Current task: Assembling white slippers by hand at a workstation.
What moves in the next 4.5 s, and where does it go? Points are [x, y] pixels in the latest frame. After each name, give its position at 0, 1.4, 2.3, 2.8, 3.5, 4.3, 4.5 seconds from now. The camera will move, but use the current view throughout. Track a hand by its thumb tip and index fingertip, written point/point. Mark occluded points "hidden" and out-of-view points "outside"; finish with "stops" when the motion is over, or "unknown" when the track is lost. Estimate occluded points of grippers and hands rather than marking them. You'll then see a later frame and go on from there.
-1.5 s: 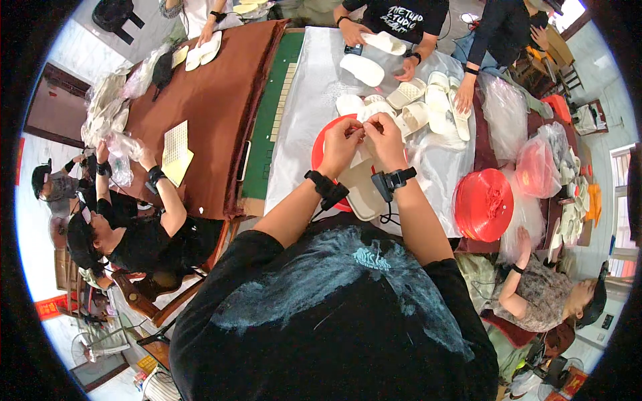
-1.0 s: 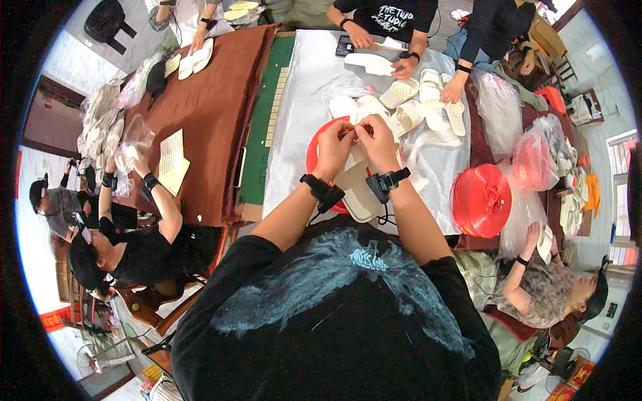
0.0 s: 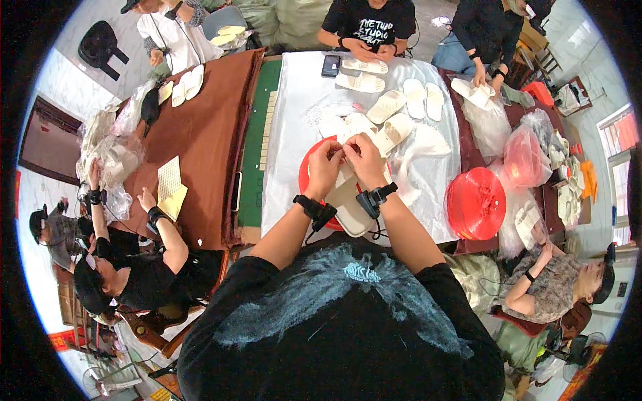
white slipper: [346, 200] [346, 200] [346, 200] [346, 200] [339, 193] [429, 154] [431, 149]
white slipper: [361, 135] [361, 135] [361, 135] [361, 135] [363, 157] [446, 166] [449, 161]
left hand: [340, 151]/[342, 148] [341, 149]/[343, 147] [330, 147]/[332, 150] [328, 146]/[331, 150] [202, 134]/[210, 136] [282, 185]/[281, 183] [333, 195]/[333, 194]

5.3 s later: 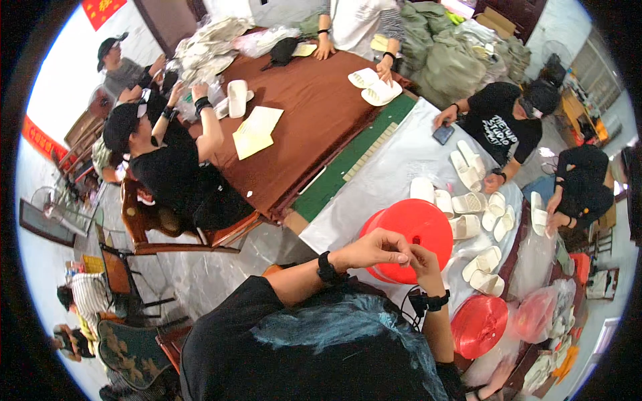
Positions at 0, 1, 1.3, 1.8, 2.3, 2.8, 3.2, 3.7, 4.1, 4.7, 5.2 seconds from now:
thin clear plastic tie: [411, 256] [408, 238] [406, 236] [413, 234] [406, 230] [413, 242] [411, 254] [407, 246] [407, 247] [411, 234] [415, 224]
left hand: [405, 260]/[404, 261] [386, 221]/[385, 221] [384, 220]/[383, 220] [393, 215]/[392, 213] [384, 205]/[383, 206] [399, 210]/[399, 211] [410, 210]/[412, 203] [412, 218]/[416, 198] [412, 217]/[417, 199] [402, 208]/[410, 192] [399, 202]/[407, 187]
right hand: [407, 254]/[403, 248] [432, 258]/[430, 263] [434, 258]/[433, 263] [437, 259]/[437, 262] [428, 259]/[431, 258] [431, 279]/[431, 281] [418, 268]/[421, 270] [411, 254]/[414, 260] [411, 255]/[414, 260] [401, 251]/[405, 254] [400, 249]/[405, 252]

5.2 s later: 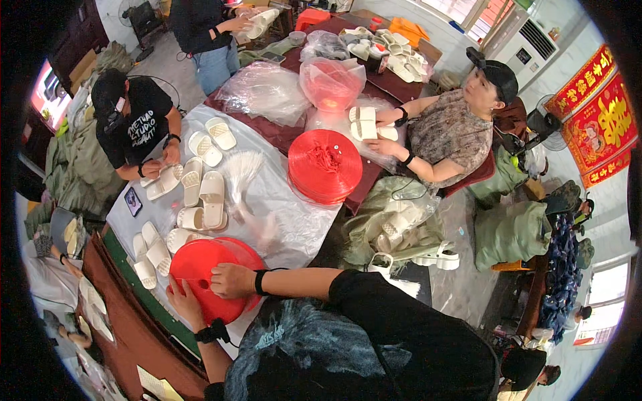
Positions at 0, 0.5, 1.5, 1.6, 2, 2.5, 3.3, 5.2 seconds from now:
left hand: [182, 282]/[168, 273] [185, 281]/[170, 273] [186, 281]/[170, 272] [186, 280]/[170, 272] [186, 281]/[171, 273] [186, 280]/[171, 273] [187, 280]/[171, 273] [210, 349]/[204, 347]
right hand: [218, 293]/[221, 289] [218, 292]/[221, 290] [220, 292]/[224, 288] [219, 292]/[224, 288] [220, 292]/[224, 288] [220, 291]/[223, 287] [220, 291]/[224, 287] [225, 274]/[234, 271]

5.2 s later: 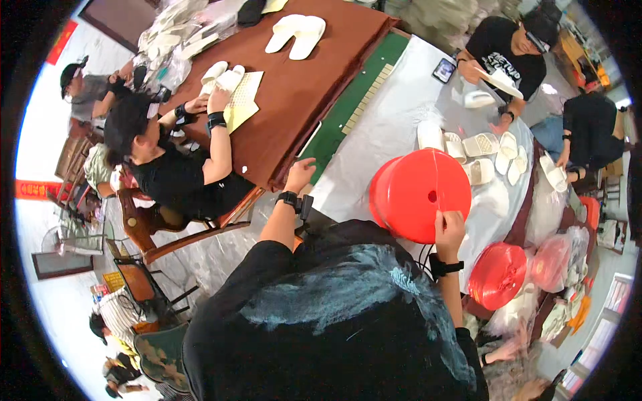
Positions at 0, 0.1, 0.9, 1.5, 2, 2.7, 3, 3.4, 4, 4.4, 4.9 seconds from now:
white slipper: [429, 136] [429, 136] [429, 136] [429, 136] [424, 141] [423, 120] [430, 100] [425, 185] [423, 195] stops
white slipper: [454, 146] [454, 146] [454, 146] [454, 146] [445, 146] [446, 114] [461, 95] [461, 192] [454, 203] stops
thin clear plastic tie: [436, 182] [442, 183] [437, 190] [434, 195] [437, 194] hidden hidden hidden hidden hidden [425, 244]
left hand: [315, 168]/[314, 160] [316, 166]/[315, 158] [427, 153]/[438, 137] [422, 150]/[447, 144] [428, 143]/[434, 145] [431, 111]/[429, 109] [440, 83]/[443, 82] [441, 177]/[448, 174] [425, 200]/[442, 200] [391, 198]/[404, 195] [390, 209]/[405, 206]
right hand: [437, 213]/[441, 223] [441, 212]/[444, 223] [427, 216]/[430, 225] [419, 211]/[424, 216] [420, 211]/[426, 216] [422, 216]/[427, 220] [428, 207]/[431, 213] [489, 259]/[482, 264] [450, 288]/[454, 296] [439, 278]/[443, 288] [439, 268]/[442, 274]

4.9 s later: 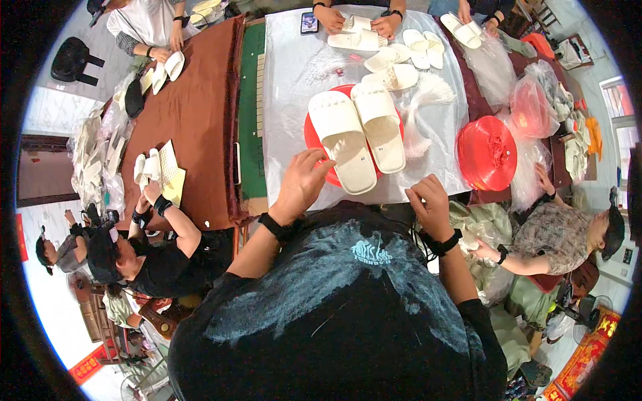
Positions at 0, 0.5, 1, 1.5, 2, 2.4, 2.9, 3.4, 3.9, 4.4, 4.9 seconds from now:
white slipper: [378, 126] [378, 126] [378, 126] [378, 126] [377, 114] [380, 114] [379, 114] [379, 113] [380, 115] [373, 123] [373, 123]
thin clear plastic tie: [376, 180] [393, 184] [382, 186] [367, 160] [350, 120] [353, 111] [356, 109] [355, 106] [360, 104] [350, 81] [352, 85]
left hand: [323, 173]/[332, 161] [377, 182]/[385, 172] [357, 192]/[359, 186] [336, 163]/[345, 149] [319, 92]/[312, 89] [333, 80]/[329, 80] [347, 70]/[348, 74] [347, 81]/[347, 84] [357, 80]/[357, 85] [353, 85]/[357, 86] [348, 83]/[351, 83]
right hand: [407, 192]/[414, 195] [404, 193]/[412, 197] [400, 193]/[410, 195] [386, 167]/[392, 168] [368, 141]/[375, 142] [366, 141]/[372, 141] [365, 141]/[371, 141] [365, 140]/[370, 139] [365, 140]/[369, 137] [359, 87]/[353, 76] [356, 88]/[354, 82]

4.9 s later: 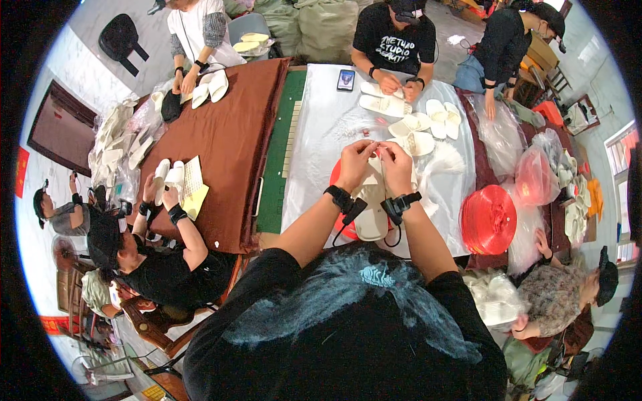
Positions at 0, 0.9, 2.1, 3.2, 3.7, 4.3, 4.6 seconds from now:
thin clear plastic tie: [378, 146] [387, 149] [387, 148] [395, 148] [393, 147] [387, 148] [387, 150]
left hand: [375, 144]/[377, 144] [381, 151]/[383, 151] stops
right hand: [381, 150]/[380, 144] [390, 146]/[389, 144] [394, 146]/[391, 145] [403, 145]/[400, 145] [396, 146]/[394, 153] [392, 147]/[390, 153] [390, 152]/[389, 149]

